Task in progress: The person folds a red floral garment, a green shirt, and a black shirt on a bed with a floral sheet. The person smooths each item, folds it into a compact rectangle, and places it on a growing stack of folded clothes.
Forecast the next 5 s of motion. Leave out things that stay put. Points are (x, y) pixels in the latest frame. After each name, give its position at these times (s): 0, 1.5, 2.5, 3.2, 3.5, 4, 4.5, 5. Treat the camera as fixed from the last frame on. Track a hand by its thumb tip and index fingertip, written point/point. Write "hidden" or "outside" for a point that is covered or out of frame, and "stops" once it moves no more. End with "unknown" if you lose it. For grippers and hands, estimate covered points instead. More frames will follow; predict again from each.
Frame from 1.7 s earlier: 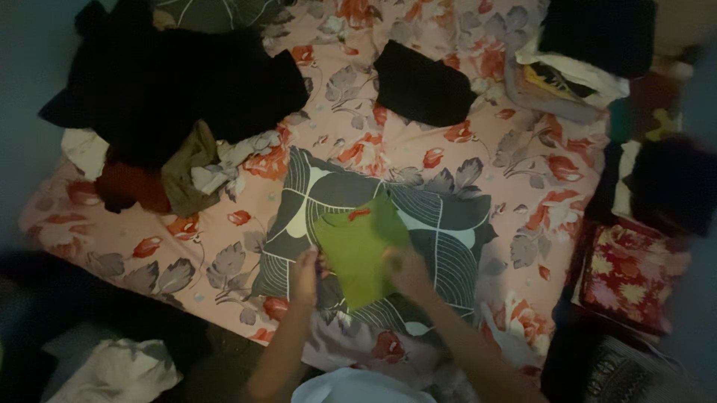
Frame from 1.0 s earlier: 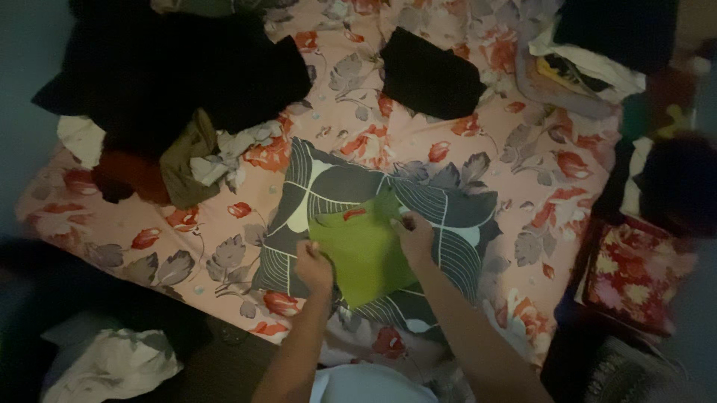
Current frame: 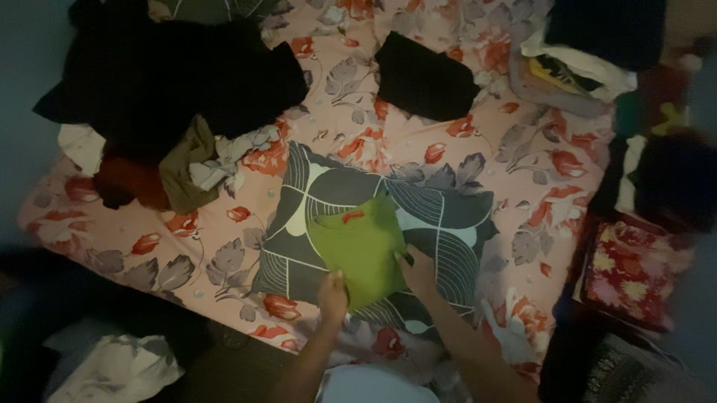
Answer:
green shirt: (361, 251) (566, 332) (632, 272) (624, 279) (624, 279) (624, 279) (624, 279) hidden
left hand: (338, 271)/(337, 278) (576, 316)/(573, 314) (643, 279)/(647, 250) (640, 303)/(644, 250) (638, 295)/(646, 246) (588, 306)/(600, 259) (439, 310)/(438, 267) (326, 285)/(324, 252)
right hand: (397, 254)/(407, 247) (647, 383)/(636, 360) (689, 307)/outside (658, 273)/(695, 263) (657, 268)/(694, 260) (599, 285)/(635, 276) (412, 274)/(425, 242) (341, 266)/(341, 232)

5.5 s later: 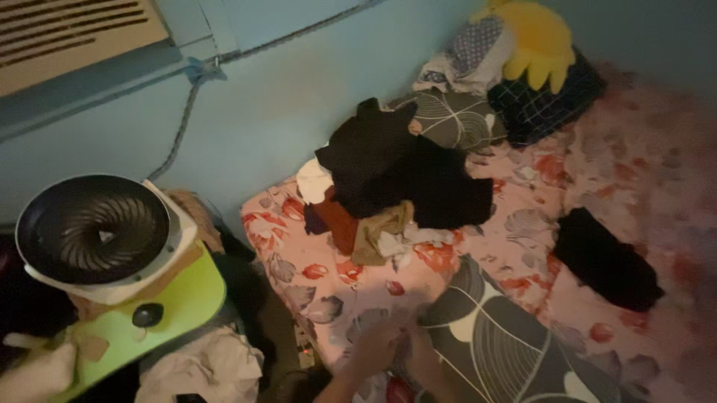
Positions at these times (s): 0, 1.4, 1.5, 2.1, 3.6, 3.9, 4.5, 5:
black trousers: (383, 159) (383, 159) (379, 144) (454, 193) (550, 364) (558, 363) outside outside
left hand: (393, 341)/(399, 326) (364, 175)/(359, 179) (394, 165)/(401, 172) (391, 226)/(400, 231) (528, 367)/(526, 369) outside (615, 378)/(599, 371) (557, 360)/(541, 338)
right hand: (399, 342)/(402, 324) (391, 200)/(400, 182) (394, 201)/(410, 181) (492, 187)/(490, 182) outside outside/(552, 392) outside outside

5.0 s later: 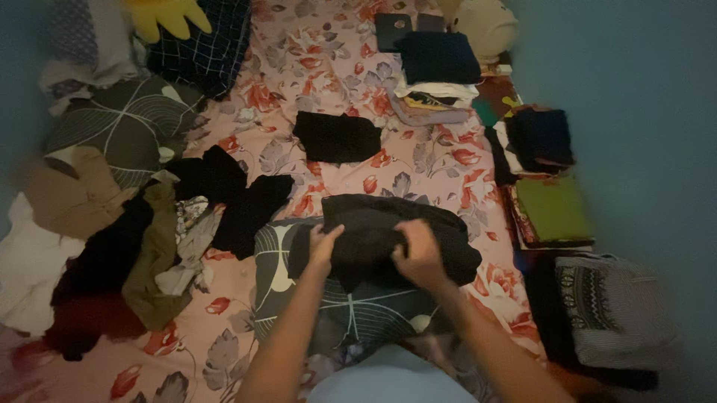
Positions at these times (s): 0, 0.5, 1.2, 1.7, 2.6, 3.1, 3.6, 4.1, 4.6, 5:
black trousers: (387, 241) (402, 236) (394, 249) (386, 257) (388, 252) (366, 234) (393, 252) (377, 262) (385, 243) (390, 224)
small black garment: (250, 213) (250, 213) (250, 213) (250, 213) (250, 213) (239, 204) (111, 184) (83, 229) stops
left hand: (341, 226)/(326, 220) (389, 242)/(398, 201) (348, 257)/(356, 253) (355, 260)/(339, 246) (289, 213)/(287, 213) (272, 227)/(265, 225) (152, 234)/(131, 216) (345, 292)/(339, 284) (346, 244)/(347, 243) (317, 236)/(319, 236)
right hand: (400, 252)/(398, 229) (380, 238)/(383, 223) (379, 290)/(381, 290) (382, 216)/(383, 211) (320, 255)/(311, 242) (295, 259)/(288, 244) (258, 257)/(245, 237) (462, 247)/(463, 234) (412, 260)/(411, 258) (498, 188)/(493, 183)

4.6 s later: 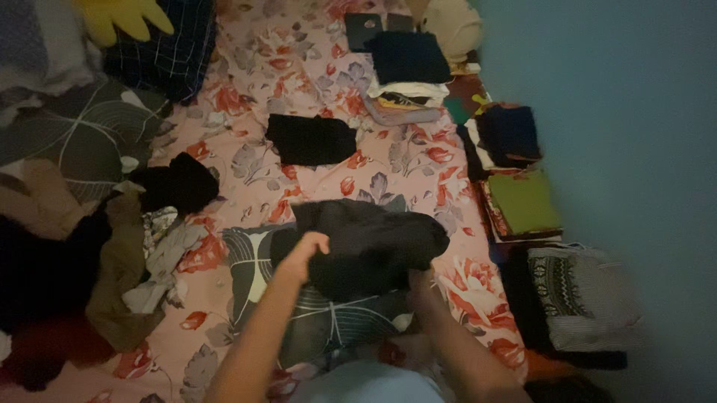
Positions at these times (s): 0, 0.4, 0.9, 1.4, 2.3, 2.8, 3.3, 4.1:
black trousers: (364, 246) (368, 228) (359, 250) (331, 282) (314, 250) (340, 252) (361, 258) (374, 242)
left hand: (324, 248)/(325, 248) (293, 242)/(295, 242) (234, 294)/(237, 292) (236, 285)/(233, 279) (302, 258)/(302, 260) (242, 242)/(246, 245) (264, 303)/(255, 292) (245, 303)/(232, 298)
right hand: (392, 261)/(391, 258) (475, 185)/(470, 180) (544, 209)/(537, 200) (417, 244)/(415, 242) (448, 183)/(431, 174) (506, 191)/(495, 186) (420, 262)/(419, 264) (456, 248)/(469, 234)

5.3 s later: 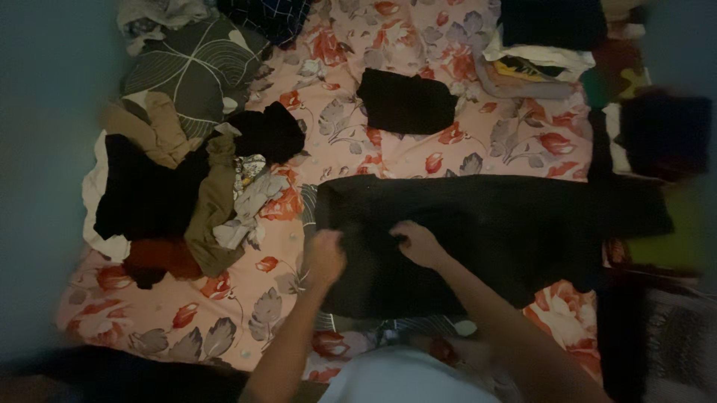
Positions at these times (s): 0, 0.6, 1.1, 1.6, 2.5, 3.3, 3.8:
black trousers: (459, 241) (465, 242) (463, 241) (464, 241) (445, 238) (433, 247) (424, 240)
left hand: (339, 252)/(336, 236) (373, 238)/(370, 236) (370, 237)/(367, 238) (320, 242)/(316, 245) (309, 246)/(314, 232) (293, 259)/(310, 245) (297, 243)/(296, 228)
right hand: (403, 250)/(395, 236) (389, 251)/(386, 231) (380, 244)/(382, 239) (395, 252)/(388, 244) (495, 286)/(491, 274) (509, 327)/(513, 320) (552, 275)/(543, 273)

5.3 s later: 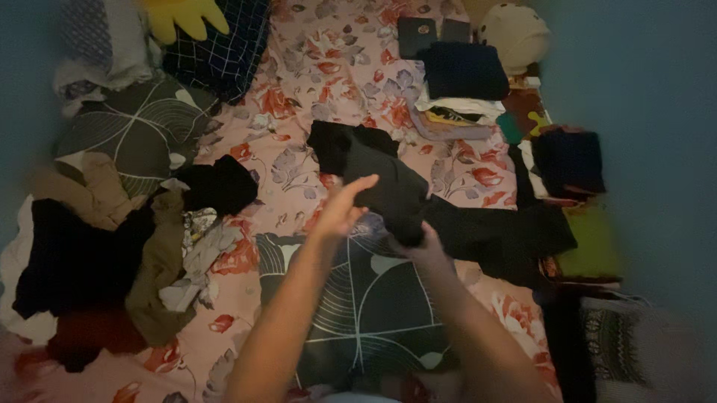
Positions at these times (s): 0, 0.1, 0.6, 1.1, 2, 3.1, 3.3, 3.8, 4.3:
black trousers: (426, 213) (427, 212) (413, 275) (413, 264) (426, 269) (429, 266) (428, 268) stops
left hand: (375, 192)/(375, 173) (351, 195)/(350, 183) (322, 327)/(316, 327) (315, 272)/(310, 276) (323, 303)/(336, 283) (343, 320)/(345, 303) (345, 309)/(338, 301) (363, 314)/(352, 307) (355, 313)/(347, 316)
right hand: (407, 237)/(405, 224) (439, 220)/(437, 212) (449, 309)/(455, 302) (477, 260)/(476, 260) (467, 272)/(460, 276) (372, 304)/(358, 285) (372, 298)/(363, 283) (370, 299)/(371, 301) (367, 295)/(368, 293)

